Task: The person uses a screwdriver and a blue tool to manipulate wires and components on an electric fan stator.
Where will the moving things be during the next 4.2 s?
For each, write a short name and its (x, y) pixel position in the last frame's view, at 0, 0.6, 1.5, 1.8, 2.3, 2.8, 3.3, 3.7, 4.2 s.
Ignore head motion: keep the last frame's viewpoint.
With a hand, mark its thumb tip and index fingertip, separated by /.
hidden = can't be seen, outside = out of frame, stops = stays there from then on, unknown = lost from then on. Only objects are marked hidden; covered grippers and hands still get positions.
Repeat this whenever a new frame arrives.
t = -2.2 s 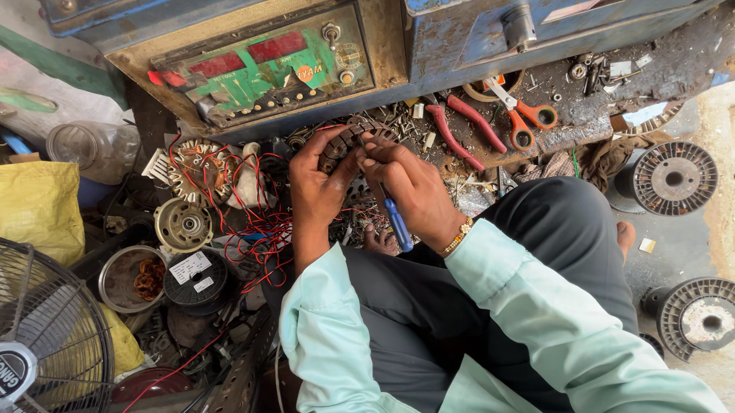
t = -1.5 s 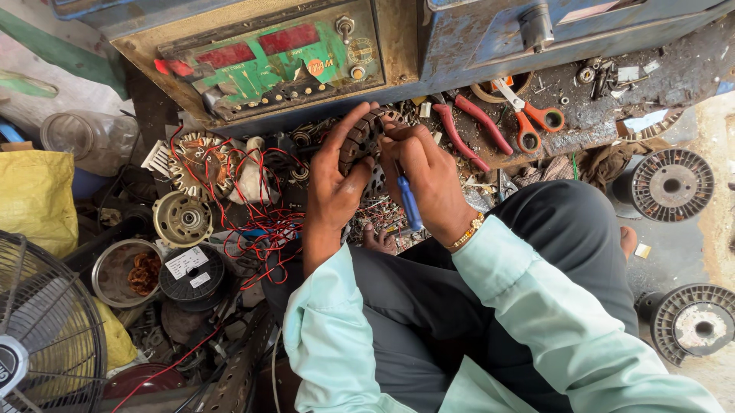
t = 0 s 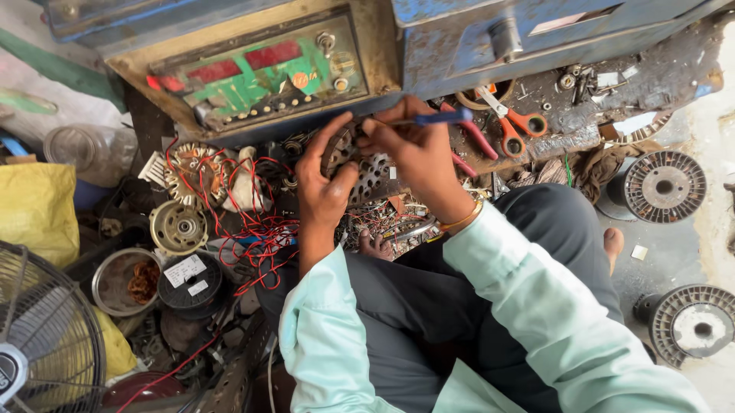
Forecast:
blue-handled screwdriver: (423, 119) (373, 196) (420, 156) (418, 156) (413, 142) (388, 149) (418, 126) (423, 122) (404, 106)
right hand: (372, 125)/(382, 121) (359, 164)/(365, 153) (377, 145)/(376, 132) (380, 144)/(375, 131) (374, 139)/(373, 126) (365, 147)/(362, 129) (368, 131)/(366, 117) (371, 132)/(375, 119) (369, 130)/(368, 119)

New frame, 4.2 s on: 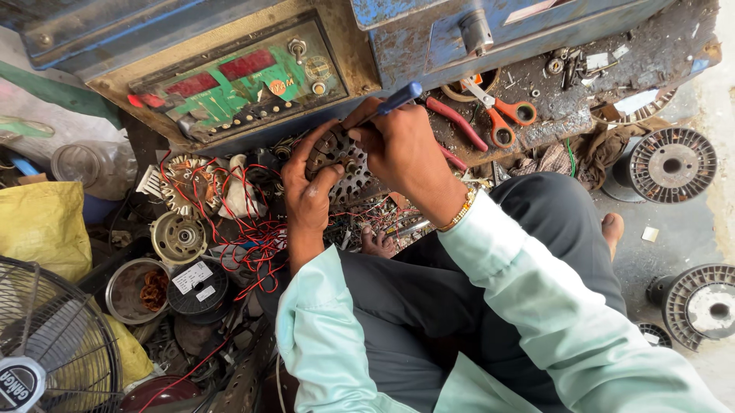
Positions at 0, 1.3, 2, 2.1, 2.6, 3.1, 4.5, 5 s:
round slotted metal fan stator: (336, 158) (332, 154) (325, 159) (322, 157) (320, 160) (321, 154) stops
blue-handled screwdriver: (387, 107) (425, 114) (383, 139) (380, 130) (380, 154) (376, 173) (372, 171) (411, 150)
left hand: (335, 172)/(334, 125) (327, 171)/(317, 127) (341, 154)/(323, 133) (341, 154)/(323, 132) (341, 156)/(321, 133) stops
right hand: (355, 132)/(352, 122) (361, 133)/(357, 121) (349, 150)/(349, 140) (345, 146)/(344, 137) (349, 149)/(340, 136) (353, 162)/(350, 146) (349, 156)/(349, 143) (384, 139)/(376, 135)

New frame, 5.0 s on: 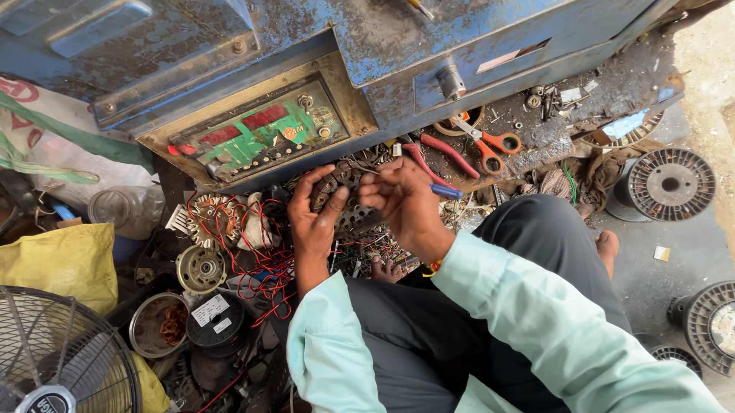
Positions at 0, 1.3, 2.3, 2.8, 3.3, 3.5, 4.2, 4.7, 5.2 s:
round slotted metal fan stator: (338, 187) (343, 191) (351, 195) stops
blue-handled screwdriver: (413, 184) (420, 217) (418, 204) (422, 173) (390, 176) (398, 181) (381, 171) (406, 166) (413, 169)
left hand: (346, 191)/(332, 169) (350, 189)/(333, 169) (350, 193)/(340, 174) (356, 192)/(346, 173) (359, 190)/(349, 170) (359, 192)/(351, 170) (362, 195)/(351, 173) (354, 197)/(343, 177) (357, 198)/(344, 180)
right hand: (389, 174)/(382, 171) (377, 186)/(377, 178) (376, 169)/(369, 142) (373, 186)/(376, 177) (368, 180)/(364, 174) (367, 182)/(367, 173) (374, 183)/(366, 173) (370, 184)/(370, 175) (370, 187)/(373, 178)

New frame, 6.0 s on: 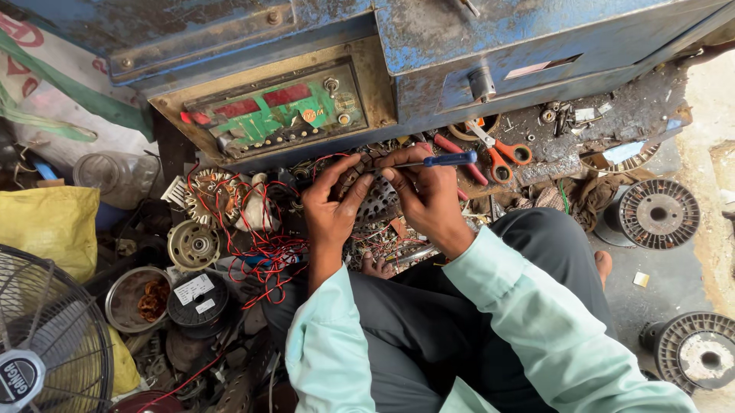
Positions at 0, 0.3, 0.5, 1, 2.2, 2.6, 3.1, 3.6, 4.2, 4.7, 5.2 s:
blue-handled screwdriver: (427, 162) (421, 166) (417, 164) (398, 183) (433, 156) (429, 158) (399, 201) (422, 185) (381, 219) (418, 203) (429, 186)
right hand: (384, 173)/(389, 166) (378, 171)/(384, 165) (380, 168)/(380, 163) (373, 183)/(369, 168) (389, 171)/(382, 165) (387, 173)/(380, 168) (368, 188)/(368, 175) (374, 185)/(372, 174) (364, 200)/(362, 185) (377, 187)/(380, 176) (385, 179)/(385, 167)

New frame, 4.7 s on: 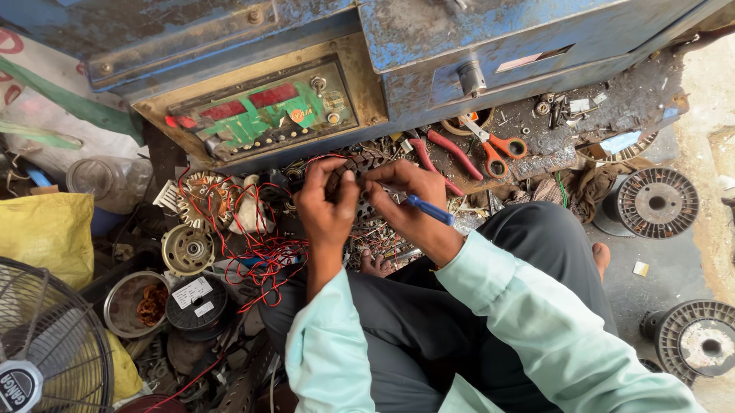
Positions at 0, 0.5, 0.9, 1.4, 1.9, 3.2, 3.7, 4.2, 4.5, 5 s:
blue-handled screwdriver: (412, 201) (423, 183) (419, 184) (414, 183) (387, 177) (386, 197) (399, 163) (434, 153) (430, 160) (415, 173)
left hand: (348, 172)/(340, 162) (354, 179)/(351, 147) (354, 195)/(356, 144) (360, 189)/(350, 150) (355, 192)/(351, 142) (357, 198)/(356, 150) stops
right hand: (371, 186)/(373, 175) (378, 178)/(378, 166) (377, 174)/(378, 163) (373, 176)/(375, 162) (363, 170)/(368, 156) (369, 182)/(368, 167) (371, 163)/(371, 152) (384, 163)/(384, 151) (382, 169)/(380, 157) (377, 177)/(371, 163)

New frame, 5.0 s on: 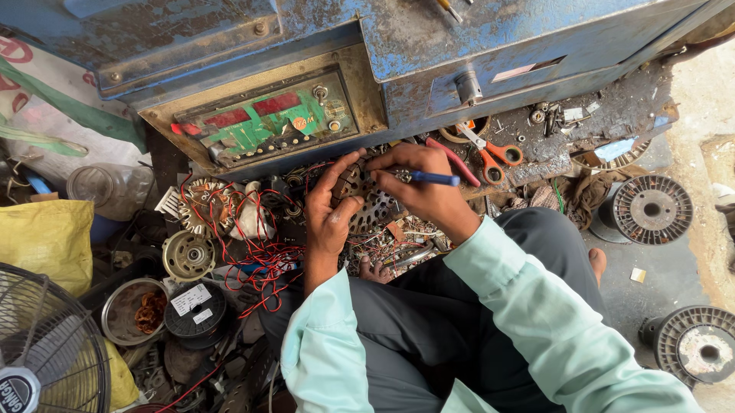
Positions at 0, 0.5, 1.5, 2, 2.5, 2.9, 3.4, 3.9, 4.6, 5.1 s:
round slotted metal fan stator: (356, 188) (362, 186) (356, 183) (363, 189) (358, 189) (357, 187) (361, 190) (372, 191) (368, 189) (367, 186)
blue-handled screwdriver: (417, 176) (431, 192) (404, 208) (423, 213) (397, 223) (395, 215) (400, 216) (403, 229) (435, 211) (413, 212)
left hand: (355, 200)/(356, 154) (356, 201)/(353, 156) (360, 202)/(351, 162) (360, 203)/(357, 161) (359, 203)/(360, 162) (361, 204)/(361, 163) (362, 203)/(362, 161) (379, 202)/(377, 163) (377, 195)/(372, 164) (372, 197)/(372, 163)
right hand: (380, 180)/(374, 166) (392, 161)/(388, 154) (373, 177)/(391, 169) (389, 166)/(384, 149) (377, 181)/(376, 167) (378, 188)/(383, 170) (376, 175)/(375, 160) (388, 180)/(392, 173) (399, 167)/(408, 169) (377, 188)/(373, 160)

